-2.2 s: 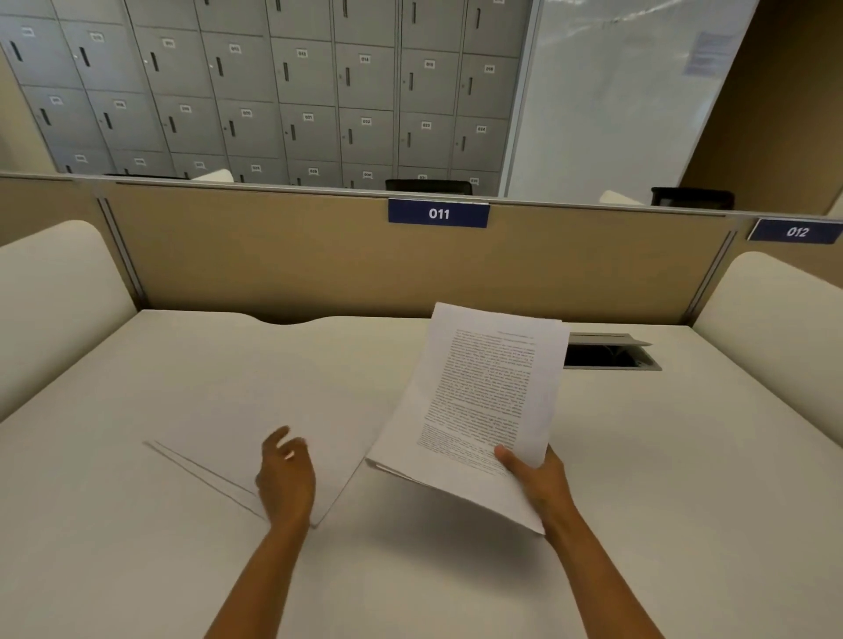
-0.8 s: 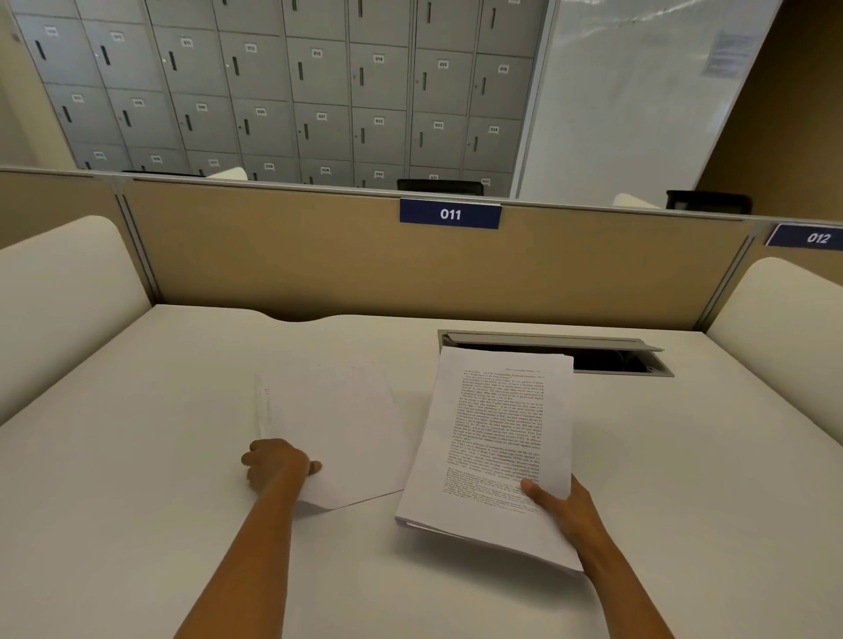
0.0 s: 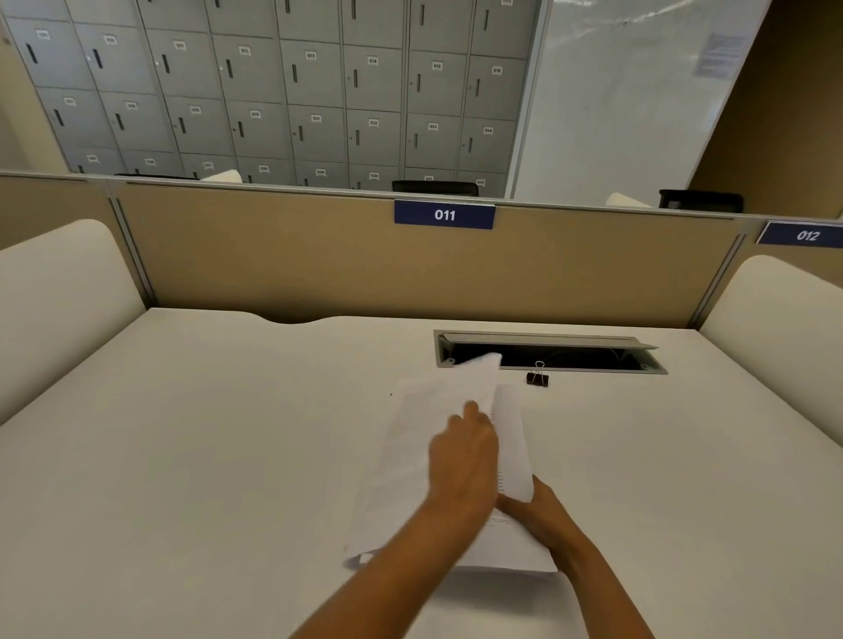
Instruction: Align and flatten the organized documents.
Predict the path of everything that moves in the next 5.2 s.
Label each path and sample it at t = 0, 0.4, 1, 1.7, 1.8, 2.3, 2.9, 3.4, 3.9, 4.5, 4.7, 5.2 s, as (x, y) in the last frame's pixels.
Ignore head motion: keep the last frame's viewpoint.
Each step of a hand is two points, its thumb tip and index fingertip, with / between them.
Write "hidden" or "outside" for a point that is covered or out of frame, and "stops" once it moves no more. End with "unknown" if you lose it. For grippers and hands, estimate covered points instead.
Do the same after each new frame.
stack of printed documents: (507, 468) (465, 488) (456, 481) (452, 451) (457, 409) (459, 425) (469, 432) (467, 431) (465, 411) (404, 350) (419, 375) (433, 465)
loose white sheets: (421, 455) (439, 471) hidden hidden hidden hidden hidden hidden hidden hidden hidden hidden
left hand: (473, 440)/(475, 418) (487, 447)/(473, 438) (406, 464)/(380, 453) (396, 444)/(380, 415) (401, 419)/(378, 387) (419, 379)/(411, 357) (383, 318)/(413, 339) (411, 357)/(408, 351) (420, 411)/(419, 388) (391, 391)/(375, 383) (409, 404)/(396, 396) (332, 472)/(321, 451)
right hand: (485, 492)/(494, 468) (488, 481)/(486, 467) (498, 474)/(499, 464) (489, 461)/(508, 429) (496, 436)/(515, 409) (499, 437)/(496, 410) (563, 319)/(559, 324) (537, 364)/(566, 321) (491, 438)/(493, 409) (504, 430)/(511, 414) (455, 432)/(465, 408) (487, 492)/(508, 478)

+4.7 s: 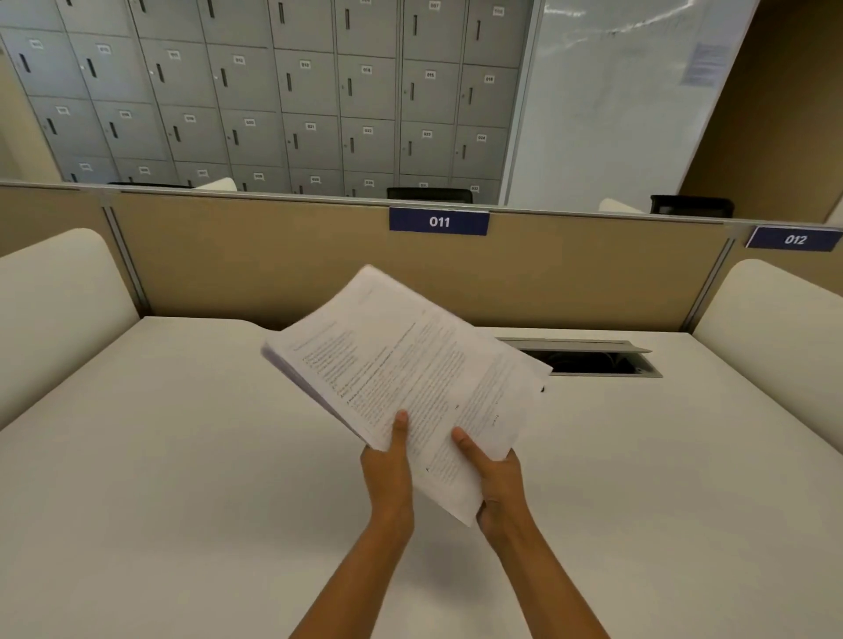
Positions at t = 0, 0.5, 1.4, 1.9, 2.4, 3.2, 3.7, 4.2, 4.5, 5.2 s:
stack of printed documents: (415, 382) (429, 472) (444, 399) (440, 426) (451, 418) (406, 425) (426, 458) (416, 461) (409, 464) (402, 467)
left hand: (405, 411)/(392, 404) (328, 481)/(317, 460) (346, 413)/(340, 402) (356, 413)/(355, 400) (350, 417)/(349, 414) (357, 401)/(354, 389) (376, 416)/(383, 407) (346, 354)/(355, 367) (348, 358)/(354, 369) (343, 373)/(351, 375)
right hand: (451, 439)/(461, 414) (484, 498)/(505, 484) (522, 428)/(536, 409) (502, 448)/(511, 433) (512, 458)/(516, 443) (459, 478)/(480, 456) (463, 447)/(461, 431) (452, 458)/(451, 439) (446, 461)/(445, 443) (477, 373)/(478, 364)

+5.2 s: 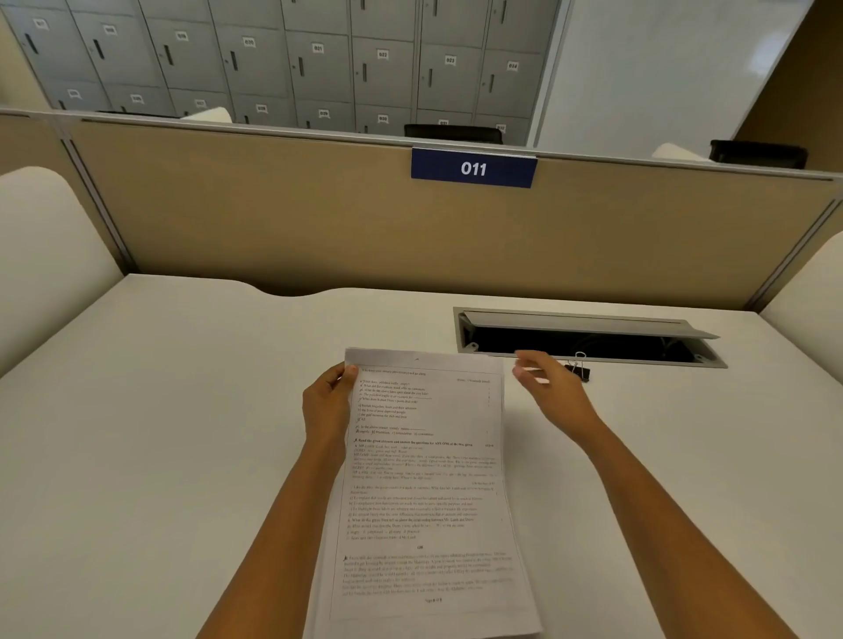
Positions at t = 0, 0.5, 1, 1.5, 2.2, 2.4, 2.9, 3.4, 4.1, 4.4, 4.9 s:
stack of printed documents: (424, 481) (419, 478) (455, 419) (463, 463) (455, 345) (433, 346) (488, 435) (458, 506) (480, 384) (477, 378) (455, 380)
left hand: (354, 363)/(363, 366) (357, 359)/(369, 362) (358, 304)/(376, 302) (398, 364)/(403, 347) (330, 354)/(322, 346) (338, 381)/(339, 379) (333, 425)/(351, 441) (396, 476)/(398, 478) (418, 398)/(419, 383) (415, 407)/(413, 388) (398, 410)/(395, 407)
right hand: (517, 367)/(517, 353) (452, 359)/(460, 323) (504, 385)/(508, 361) (508, 399)/(506, 376) (530, 423)/(542, 392) (500, 434)/(519, 408) (522, 450)/(517, 414) (494, 500)/(496, 481) (506, 415)/(516, 399) (500, 433)/(508, 405) (494, 424)/(504, 403)

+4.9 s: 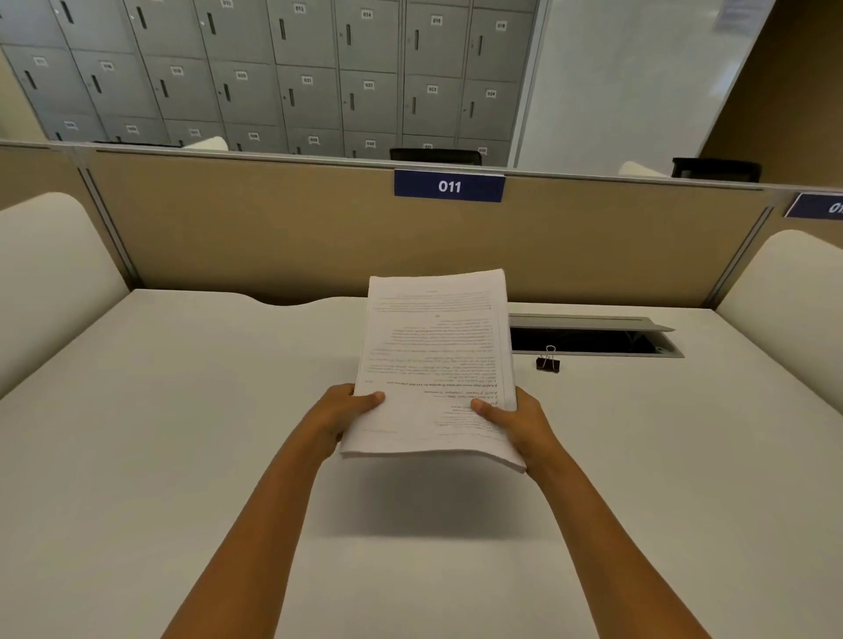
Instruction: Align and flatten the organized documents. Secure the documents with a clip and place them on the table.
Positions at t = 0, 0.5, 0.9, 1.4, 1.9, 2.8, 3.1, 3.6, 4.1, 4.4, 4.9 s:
stack of printed documents: (435, 366) (444, 342) (434, 344) (415, 342) (394, 335) (401, 327) (389, 331) (373, 319) (364, 311) (362, 306) (339, 305)
black binder clip: (548, 364) (548, 364) (548, 364) (548, 364) (548, 364) (548, 364) (548, 364) (542, 362) (542, 369) (530, 365) (477, 404)
left hand: (385, 393)/(383, 393) (394, 406)/(385, 395) (384, 392)/(384, 385) (374, 385)/(369, 374) (362, 376)/(356, 367) (401, 392)/(384, 371) (397, 393)/(376, 371) (381, 386)/(359, 367) (376, 379)/(352, 361) (379, 376)/(351, 356) (373, 375)/(342, 362)
right hand: (469, 402)/(477, 384) (468, 384)/(483, 366) (469, 384)/(480, 363) (501, 347)/(493, 354) (456, 353)/(451, 370) (436, 371)/(441, 359) (462, 336)/(451, 350) (544, 357)/(542, 348) (548, 366)/(555, 368) (541, 364)/(545, 369) (491, 415)/(495, 401)

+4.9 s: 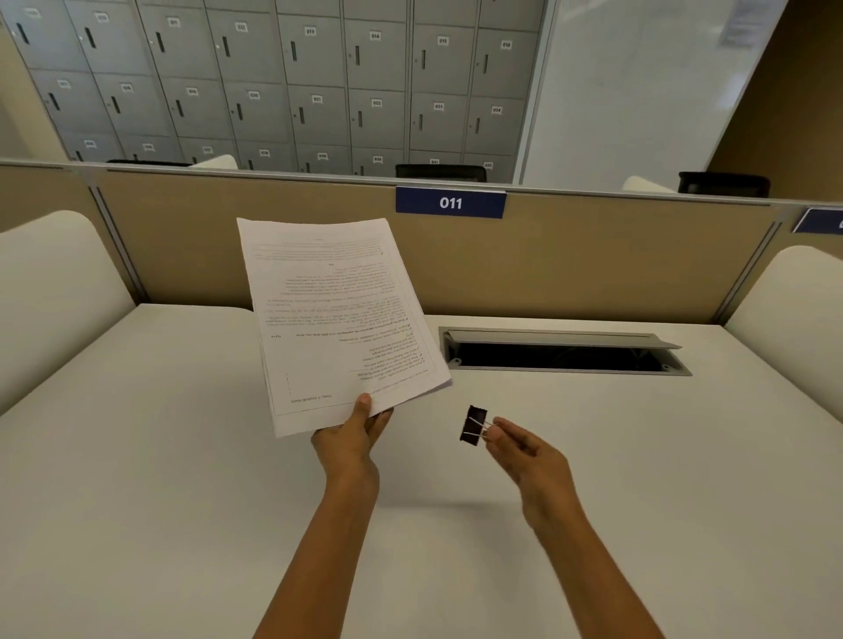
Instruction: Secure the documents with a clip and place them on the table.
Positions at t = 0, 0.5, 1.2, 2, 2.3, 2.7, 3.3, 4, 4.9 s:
stack of printed documents: (336, 323) (326, 313) (318, 310) (306, 304) (307, 292) (304, 293) (308, 295) (312, 288) (323, 284)
black binder clip: (474, 426) (435, 410) (431, 404) (427, 398) (426, 397) (423, 391) (425, 393) (424, 381) (433, 382)
right hand: (489, 436)/(494, 421) (446, 428)/(446, 422) (440, 420)/(440, 418) (438, 417)/(439, 413) (437, 415)/(441, 411) (438, 408)/(442, 403) (441, 409)/(446, 404) (435, 397)/(441, 392) (463, 389)/(452, 394)

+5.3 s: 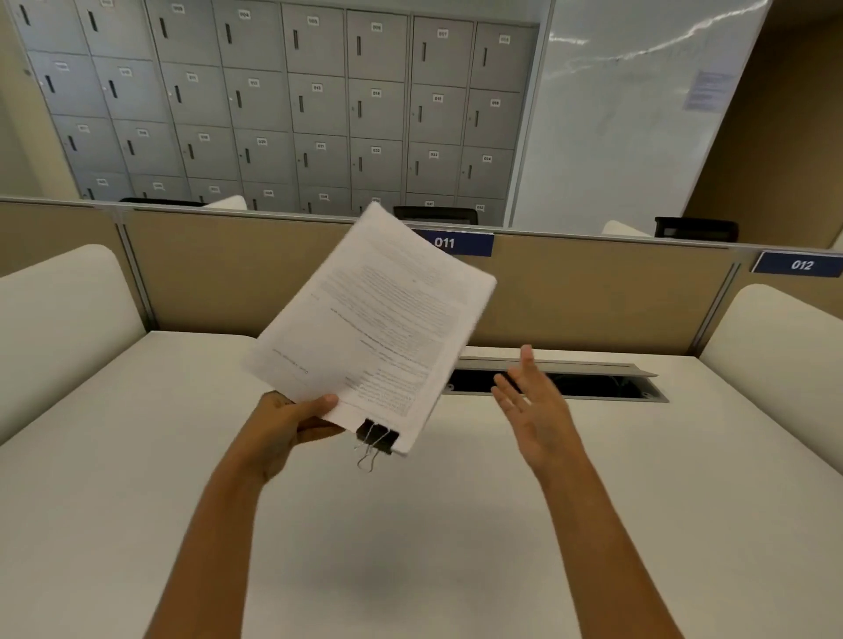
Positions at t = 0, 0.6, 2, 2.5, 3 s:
stack of printed documents: (375, 329) (442, 414) (374, 403) (374, 388) (380, 385)
black binder clip: (377, 436) (305, 434) (343, 341) (352, 331) (358, 331)
left hand: (334, 398)/(335, 379) (346, 370)/(356, 365) (328, 414)/(322, 405) (321, 411)/(313, 397) (329, 408)/(322, 398)
right hand: (521, 355)/(513, 357) (522, 436)/(520, 425) (416, 433)/(422, 421) (415, 411)/(431, 393) (416, 405)/(425, 395)

